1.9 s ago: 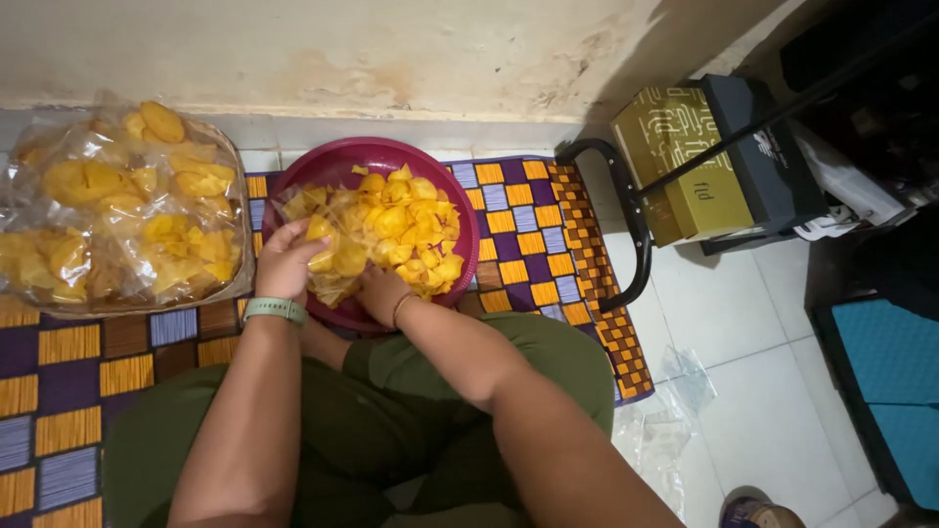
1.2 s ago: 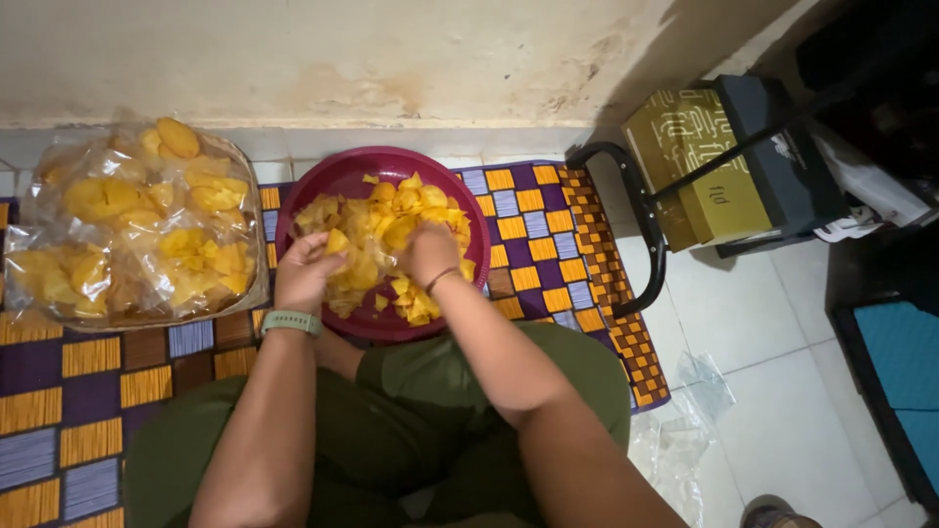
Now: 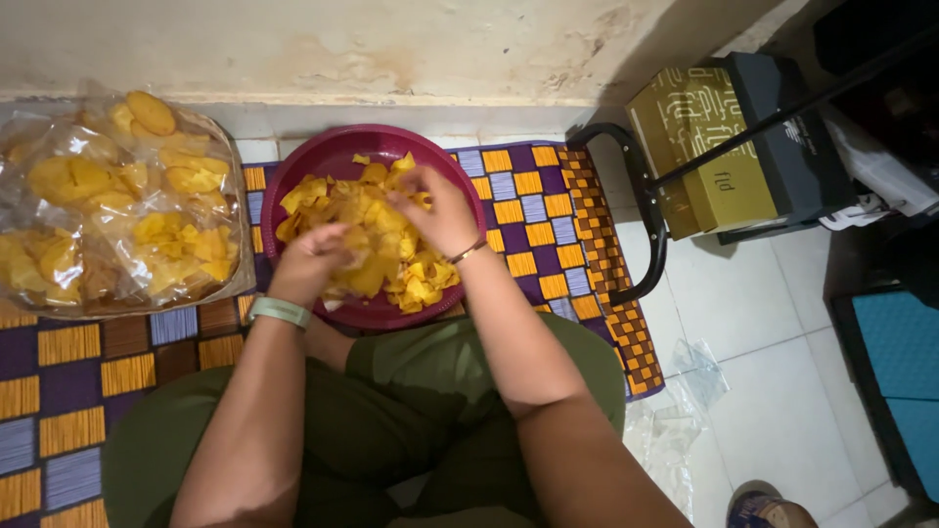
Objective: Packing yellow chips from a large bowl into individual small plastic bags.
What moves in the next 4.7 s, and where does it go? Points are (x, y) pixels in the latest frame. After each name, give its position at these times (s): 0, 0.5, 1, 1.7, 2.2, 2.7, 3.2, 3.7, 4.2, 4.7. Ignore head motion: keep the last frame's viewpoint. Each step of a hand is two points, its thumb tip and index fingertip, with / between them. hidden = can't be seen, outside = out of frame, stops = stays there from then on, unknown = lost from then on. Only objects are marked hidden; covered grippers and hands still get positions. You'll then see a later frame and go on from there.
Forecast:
small clear plastic bag of chips: (370, 242) (363, 261) (360, 266) (369, 268) (370, 265) (358, 257) (376, 250) (361, 243) (160, 189) (126, 221)
left hand: (355, 261)/(350, 225) (333, 232)/(342, 219) (338, 232)/(342, 226) (338, 235)/(337, 226) (323, 247)/(327, 229) (303, 244)/(310, 244) (284, 213)/(289, 220) (321, 233)/(321, 221) (201, 214)/(168, 165) (208, 236)/(143, 193)
right hand: (388, 198)/(399, 179) (386, 219)/(379, 214) (388, 224)/(378, 215) (399, 219)/(387, 210) (409, 223)/(392, 214) (410, 222)/(405, 225) (413, 218)/(415, 219) (414, 214)/(405, 182) (417, 208)/(411, 181) (436, 209)/(428, 189)

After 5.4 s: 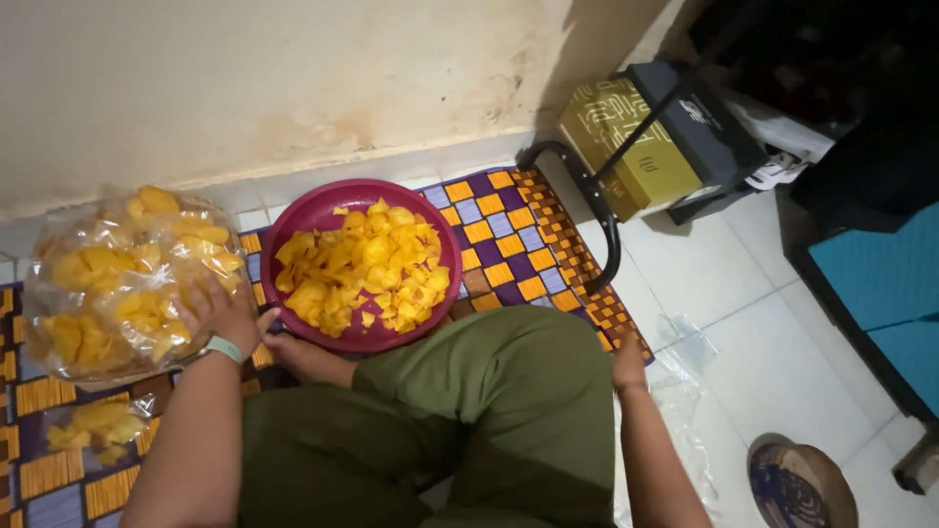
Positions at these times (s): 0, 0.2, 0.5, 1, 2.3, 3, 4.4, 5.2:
small clear plastic bag of chips: (100, 428) (100, 428) (96, 415) (88, 428) (113, 276) hidden hidden hidden
small clear plastic bag of chips: hidden hidden hidden hidden hidden hidden (360, 216) (352, 265)
left hand: (275, 306)/(239, 280) (263, 316)/(235, 291) (73, 396)/(49, 402) (78, 436)/(60, 460) (171, 287)/(134, 265) (295, 221)/(271, 197) (321, 238)/(354, 218) (353, 274)/(350, 263)
right hand: (608, 353)/(618, 334) (599, 403)/(610, 396) (609, 378)/(628, 371) (551, 313)/(575, 287) (539, 307)/(551, 293) (584, 387)/(603, 382) (385, 236)/(367, 213) (380, 235)/(379, 223)

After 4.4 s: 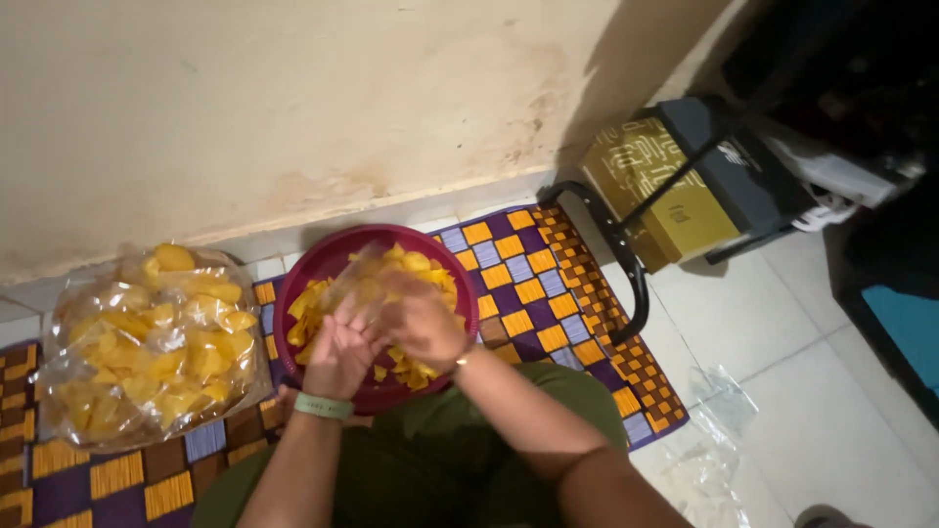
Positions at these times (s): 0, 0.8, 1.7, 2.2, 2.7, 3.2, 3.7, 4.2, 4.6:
small clear plastic bag of chips: (364, 290) (360, 332) (403, 347) (386, 359) (391, 351) (389, 343) (358, 324) (360, 324) (352, 314)
left hand: (326, 311)/(360, 285) (363, 336)/(360, 323) (390, 355)/(386, 333) (377, 328)/(373, 318) (389, 354)/(377, 317) (382, 351)/(371, 319) (355, 324)/(337, 301) (353, 318)/(333, 298) (346, 317)/(325, 299)
right hand: (388, 320)/(369, 296) (387, 303)/(385, 291) (413, 297)/(409, 299) (375, 332)/(382, 312) (397, 308)/(395, 308) (405, 312)/(401, 307) (406, 361)/(408, 332) (391, 355)/(396, 334) (395, 335)/(399, 325)

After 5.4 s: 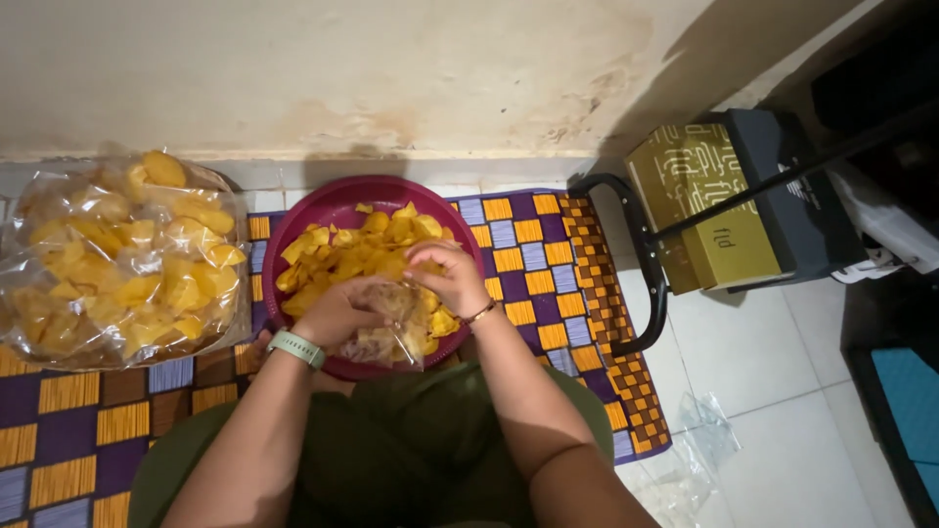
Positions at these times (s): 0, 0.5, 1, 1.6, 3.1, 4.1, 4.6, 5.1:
small clear plastic bag of chips: (387, 323) (391, 323) (370, 277) (340, 267) (386, 309) (314, 246) (317, 250) (321, 251)
left hand: (396, 324)/(393, 276) (391, 331)/(391, 280) (368, 292)/(363, 253) (344, 266)/(322, 240) (381, 309)/(377, 275) (304, 256)/(275, 235) (314, 257)/(285, 234) (318, 261)/(290, 237)
right hand: (402, 277)/(408, 267) (403, 283)/(407, 277) (435, 241)/(432, 240) (403, 285)/(408, 279) (406, 259)/(400, 260) (393, 306)/(398, 303) (392, 285)/(402, 275) (403, 280)/(403, 275)

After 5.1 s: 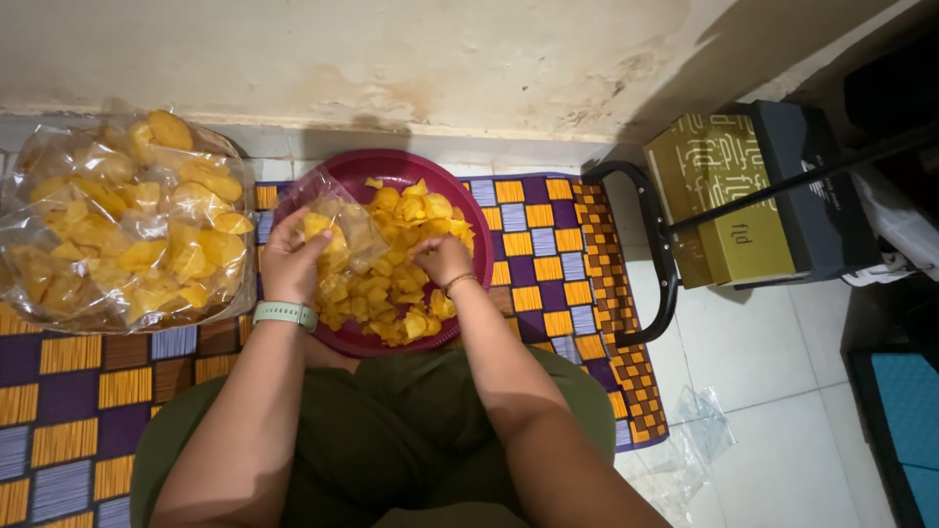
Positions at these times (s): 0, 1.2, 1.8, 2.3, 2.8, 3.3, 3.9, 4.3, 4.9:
small clear plastic bag of chips: (332, 226) (385, 261) (387, 269) (378, 242) (346, 220) (394, 250) (396, 260) (387, 269) (397, 278)
left hand: (329, 236)/(301, 209) (382, 271)/(378, 227) (359, 233)/(371, 228) (374, 260)/(362, 224) (348, 246)/(333, 217) (377, 273)/(371, 240) (379, 271)/(377, 236) (351, 233)/(368, 230) (354, 251)/(357, 233)
right hand: (413, 260)/(412, 255) (410, 241)/(405, 214) (413, 233)/(403, 226) (436, 205)/(416, 214) (408, 299)/(417, 290) (445, 208)/(442, 201) (421, 231)/(440, 188) (414, 235)/(407, 229) (430, 233)/(418, 220)

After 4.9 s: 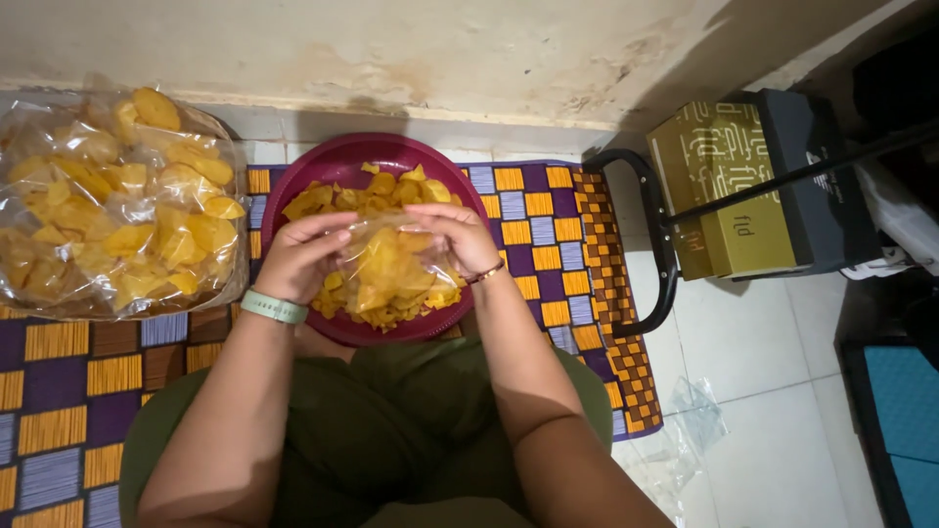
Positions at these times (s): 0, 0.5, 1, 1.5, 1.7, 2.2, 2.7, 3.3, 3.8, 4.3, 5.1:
small clear plastic bag of chips: (393, 264) (386, 267) (376, 243) (151, 204) (169, 182) (187, 194) (206, 203) stops
empty small clear plastic bag: hidden hidden hidden hidden hidden hidden hidden (698, 459) (463, 290) (418, 280) (393, 299)
left hand: (349, 236)/(353, 217) (326, 238)/(335, 236) (346, 217)/(346, 205) (152, 221)/(151, 170) (206, 215)/(166, 180) (209, 221)/(146, 177) (302, 234)/(279, 177) (386, 278)/(377, 235) (431, 290)/(429, 251) (396, 287)/(396, 239) (396, 262)/(398, 259)
right hand: (427, 219)/(415, 204) (427, 225)/(417, 223) (421, 225)/(420, 197) (421, 217)/(418, 188) (423, 213)/(417, 188) (586, 291)/(597, 271) (588, 478)/(595, 476) (679, 463)/(667, 469) (479, 255)/(483, 236) (454, 260)/(459, 224) (412, 271)/(410, 250)

